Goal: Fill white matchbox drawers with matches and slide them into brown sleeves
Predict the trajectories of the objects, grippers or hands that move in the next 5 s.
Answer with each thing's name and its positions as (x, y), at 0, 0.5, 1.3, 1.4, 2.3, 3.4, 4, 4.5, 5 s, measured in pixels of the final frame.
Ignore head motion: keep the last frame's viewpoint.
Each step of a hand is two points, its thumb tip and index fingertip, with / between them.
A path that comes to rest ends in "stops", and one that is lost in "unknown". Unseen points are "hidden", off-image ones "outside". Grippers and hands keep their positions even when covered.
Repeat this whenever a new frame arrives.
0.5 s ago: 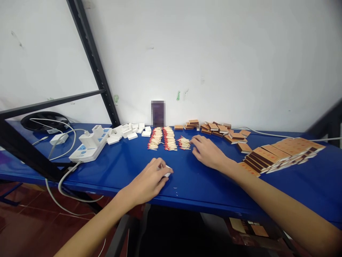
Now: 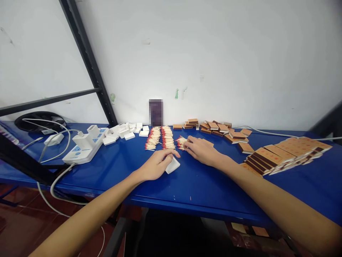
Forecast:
white matchbox drawer: (172, 166) (175, 171) (179, 179) (179, 179) (180, 180) (177, 180) (176, 180) (174, 175) (171, 170)
red-tipped match: hidden hidden hidden (179, 154) (176, 177) hidden hidden hidden hidden
left hand: (172, 154)/(179, 158) (176, 175)/(176, 176) (181, 157)/(182, 158) (169, 141)/(167, 147) (150, 140)/(154, 148) (164, 160)/(167, 164) (168, 174)/(169, 172) (174, 181)/(171, 174) (173, 175)/(169, 169)
right hand: (185, 147)/(186, 149) (185, 146)/(186, 147) (182, 151)/(179, 150) (181, 155)/(178, 152) (182, 193)/(172, 177) (175, 150)/(176, 152) (182, 178)/(184, 180) (179, 158)/(177, 158) (175, 149)/(176, 150)

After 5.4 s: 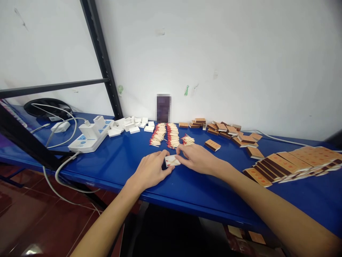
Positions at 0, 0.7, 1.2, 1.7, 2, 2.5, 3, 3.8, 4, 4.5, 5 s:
left hand: (173, 166)/(169, 160) (173, 163)/(170, 156) (173, 166)/(174, 160) (172, 166)/(175, 161) (173, 169)/(177, 162) (171, 164)/(170, 157) (170, 163)/(175, 154) (174, 167)/(175, 157) (174, 166)/(174, 154) stops

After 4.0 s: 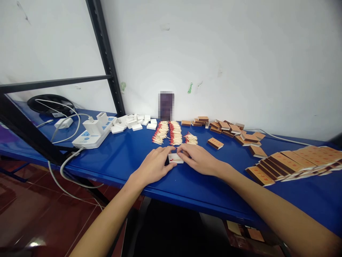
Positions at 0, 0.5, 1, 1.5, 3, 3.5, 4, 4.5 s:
left hand: (177, 162)/(177, 151) (172, 160)/(176, 150) (172, 160)/(177, 150) (174, 160)/(176, 147) (177, 163)/(177, 159) (177, 163)/(176, 160) (177, 163)/(178, 155) (177, 164)/(178, 158)
right hand: (180, 153)/(179, 156) (183, 147)/(183, 149) (184, 149)/(184, 151) (178, 154)/(177, 157) (194, 144)/(196, 148) (192, 146)/(193, 150) (182, 158)/(183, 160) (181, 158)/(180, 161)

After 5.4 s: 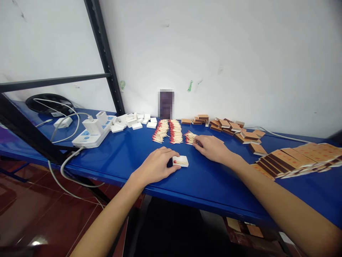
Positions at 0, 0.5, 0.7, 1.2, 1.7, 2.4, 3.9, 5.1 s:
red-tipped match: hidden (183, 147) (177, 153) hidden hidden hidden hidden hidden
left hand: (181, 166)/(180, 157) (178, 163)/(174, 157) (177, 162)/(174, 155) (177, 162)/(175, 155) (177, 162)/(175, 155) (177, 163)/(178, 149) stops
right hand: (195, 143)/(197, 147) (189, 148)/(189, 151) (183, 155)/(184, 158) (189, 151)/(190, 154) (193, 143)/(194, 146) (183, 153)/(184, 154) (183, 152)/(184, 154) (191, 146)/(193, 149)

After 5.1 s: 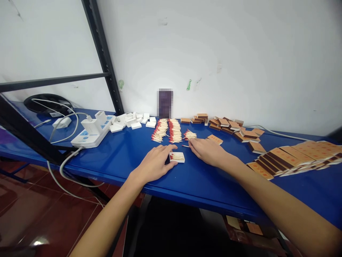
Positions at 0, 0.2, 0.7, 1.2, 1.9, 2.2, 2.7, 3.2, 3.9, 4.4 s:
left hand: (177, 161)/(179, 150) (177, 162)/(178, 148) (175, 163)/(177, 151) (174, 164)/(175, 150) (173, 163)/(173, 142) (173, 164)/(174, 148) (173, 163)/(175, 156) (173, 163)/(175, 146) (173, 164)/(173, 148) (174, 164)/(173, 145)
right hand: (190, 145)/(192, 147) (189, 144)/(190, 146) (191, 147)/(192, 149) (179, 147)/(179, 149) (179, 151)/(179, 153) (181, 141)/(182, 143) (182, 141)/(184, 142) (181, 148)/(177, 146) (179, 151)/(178, 151) (177, 152)/(177, 155)

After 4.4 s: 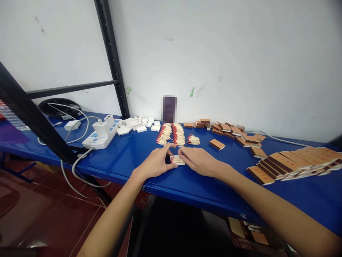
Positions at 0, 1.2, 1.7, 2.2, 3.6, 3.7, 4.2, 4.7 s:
red-tipped match: hidden hidden hidden hidden (192, 141) (193, 141) (180, 162) hidden
left hand: (178, 166)/(178, 148) (178, 166)/(178, 150) (177, 165)/(179, 149) (175, 161)/(178, 145) (181, 168)/(185, 157) (181, 168)/(184, 157) (180, 169)/(180, 159) (179, 169)/(183, 158)
right hand: (181, 154)/(181, 158) (184, 146)/(185, 147) (184, 146)/(185, 146) (183, 153)/(183, 156) (195, 141)/(195, 142) (196, 141)/(196, 142) (186, 164)/(187, 166) (188, 149)/(192, 150)

